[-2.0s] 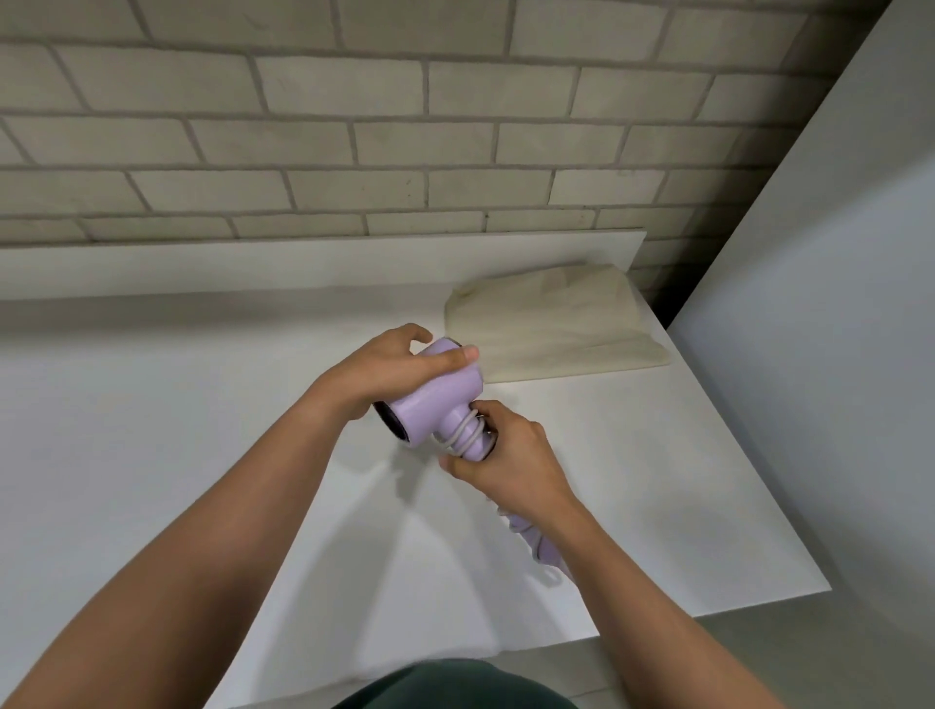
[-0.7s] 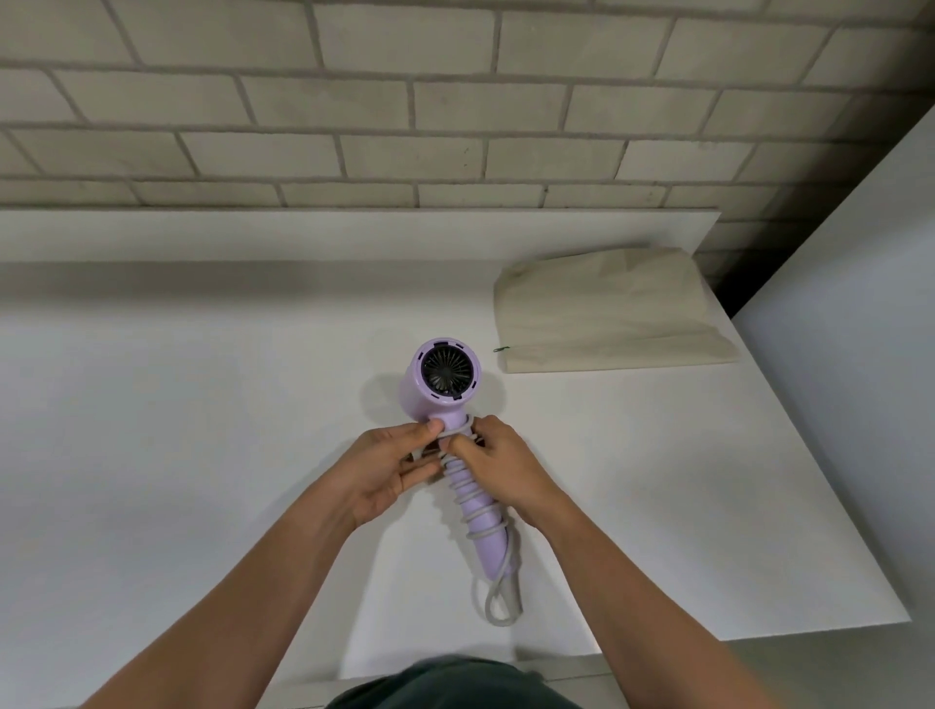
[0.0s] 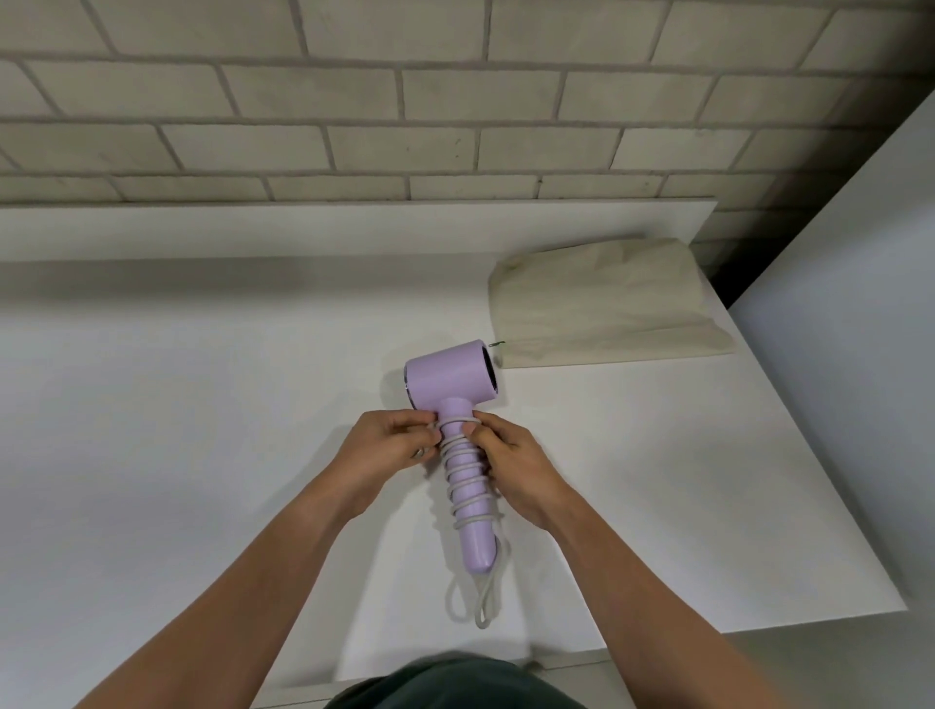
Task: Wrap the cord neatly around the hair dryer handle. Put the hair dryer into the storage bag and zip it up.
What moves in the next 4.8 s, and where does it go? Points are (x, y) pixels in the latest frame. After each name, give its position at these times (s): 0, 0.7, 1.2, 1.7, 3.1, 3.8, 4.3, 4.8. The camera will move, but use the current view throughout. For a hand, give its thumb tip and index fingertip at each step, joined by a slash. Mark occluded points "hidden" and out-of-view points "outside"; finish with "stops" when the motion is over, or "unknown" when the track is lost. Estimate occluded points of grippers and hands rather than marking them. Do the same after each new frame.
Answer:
beige zippered storage bag: (603, 306) (603, 306) (603, 306) (603, 306) (663, 401) (657, 425) (651, 415) (648, 406)
left hand: (436, 440)/(446, 429) (449, 452)/(443, 441) (441, 453)/(435, 449) (521, 330)/(524, 321) (550, 459)/(544, 432) (538, 472)/(557, 442) (536, 450)/(536, 457) (521, 408)/(526, 409)
right hand: (467, 423)/(450, 420) (473, 424)/(476, 449) (479, 427)/(477, 421) (651, 344)/(641, 331) (762, 518)/(739, 490) (555, 475)/(552, 481) (658, 491)/(637, 485) (780, 512)/(771, 508)

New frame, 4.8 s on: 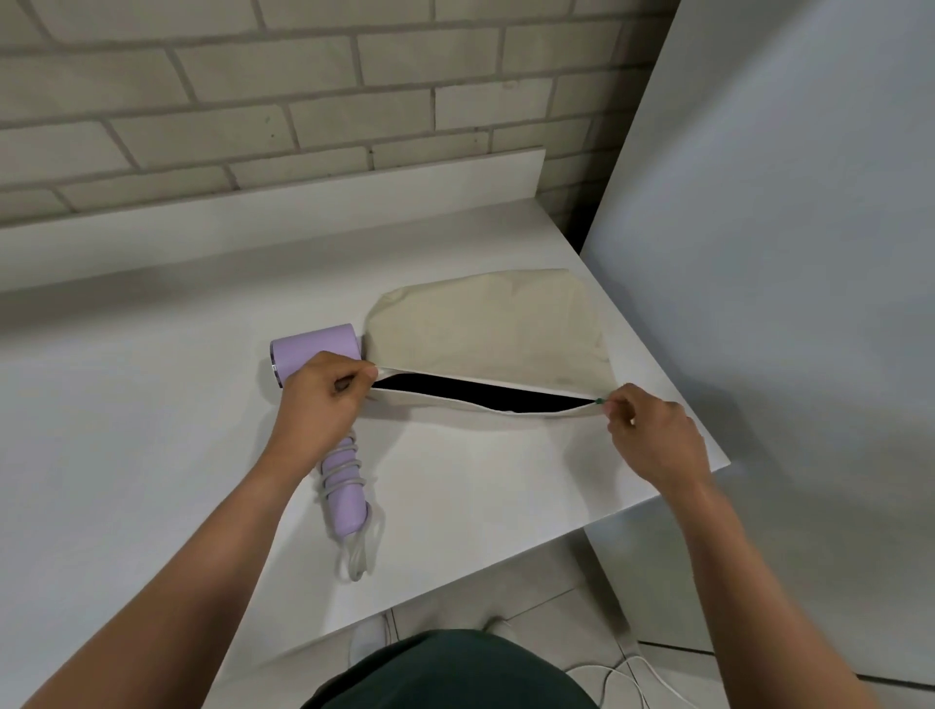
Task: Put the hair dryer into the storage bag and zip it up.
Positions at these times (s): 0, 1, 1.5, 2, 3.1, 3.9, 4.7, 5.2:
purple hair dryer with cord: (326, 415) (326, 415) (326, 415) (326, 415) (334, 420) (449, 445) (478, 388) (444, 420)
beige zippered storage bag: (491, 342) (480, 346) (478, 350) (484, 348) (472, 348) (471, 344) (460, 370) (462, 378)
left hand: (368, 369)/(376, 370) (374, 355)/(386, 353) (410, 373)/(389, 373) (386, 380)/(403, 383) (382, 344)/(410, 320) (371, 354)/(394, 316) (365, 434)/(392, 384) (373, 467)/(393, 408)
right hand: (617, 409)/(611, 408) (571, 392)/(555, 378) (580, 402)/(556, 375) (597, 355)/(584, 351) (312, 422)/(332, 421) (437, 459)/(444, 472) (497, 365)/(491, 376) (481, 390)/(477, 386)

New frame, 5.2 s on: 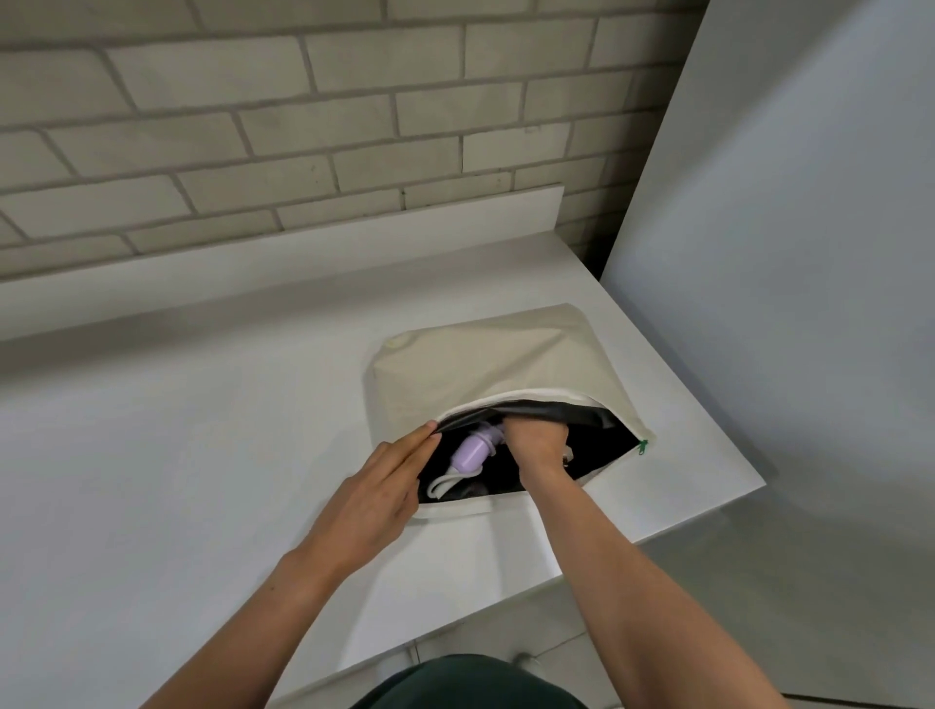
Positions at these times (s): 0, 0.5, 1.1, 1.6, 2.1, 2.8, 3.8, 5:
purple hair dryer with cord: (479, 443) (458, 450) hidden hidden hidden hidden hidden hidden
beige zippered storage bag: (500, 401) (494, 401) (479, 386) (477, 384) (474, 388) (486, 390) (492, 384) (472, 390)
left hand: (415, 488)/(435, 430) (408, 490)/(430, 426) (381, 465)/(403, 408) (366, 448)/(393, 410) (384, 467)/(391, 455) (637, 444)/(607, 451) (497, 435)/(499, 441) (329, 453)/(329, 463)
right hand: (515, 413)/(511, 409) (473, 476)/(467, 444) (450, 409)/(450, 417) (627, 450)/(600, 404) (615, 439)/(597, 417) (629, 429)/(609, 414) (635, 443)/(630, 430) (596, 478)/(572, 461)

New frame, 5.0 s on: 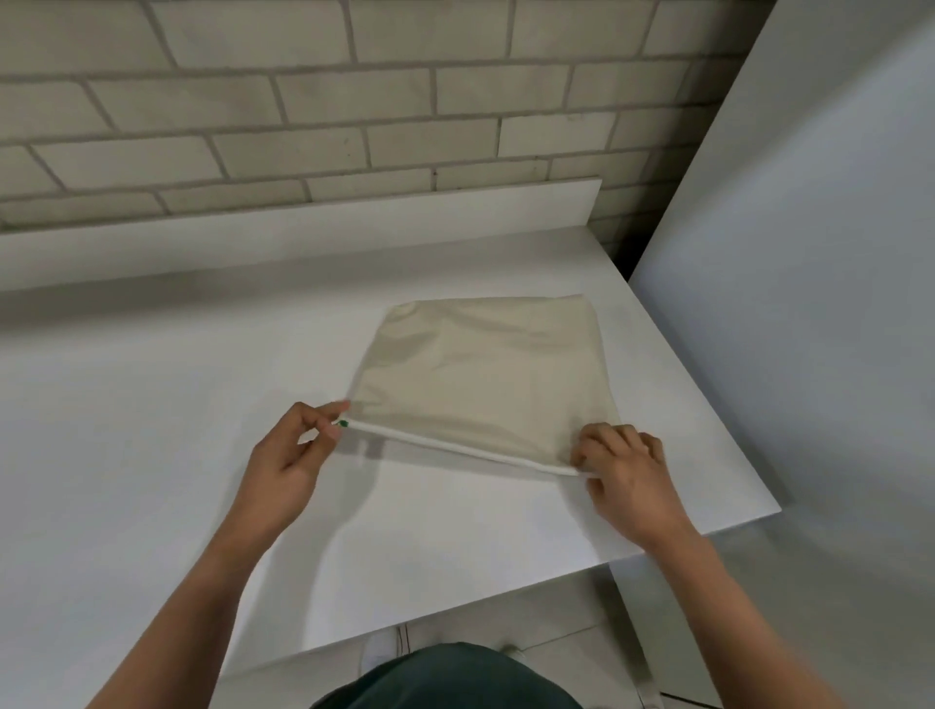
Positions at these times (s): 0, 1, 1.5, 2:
beige zippered storage bag: (484, 382) (499, 369) (509, 308) (497, 277)
left hand: (334, 431)/(333, 440) (434, 398)/(428, 346) (442, 327)/(441, 303) (440, 297)/(434, 280)
right hand: (602, 484)/(579, 464) (583, 407)/(603, 329) (584, 340)/(598, 285) (562, 298)/(576, 255)

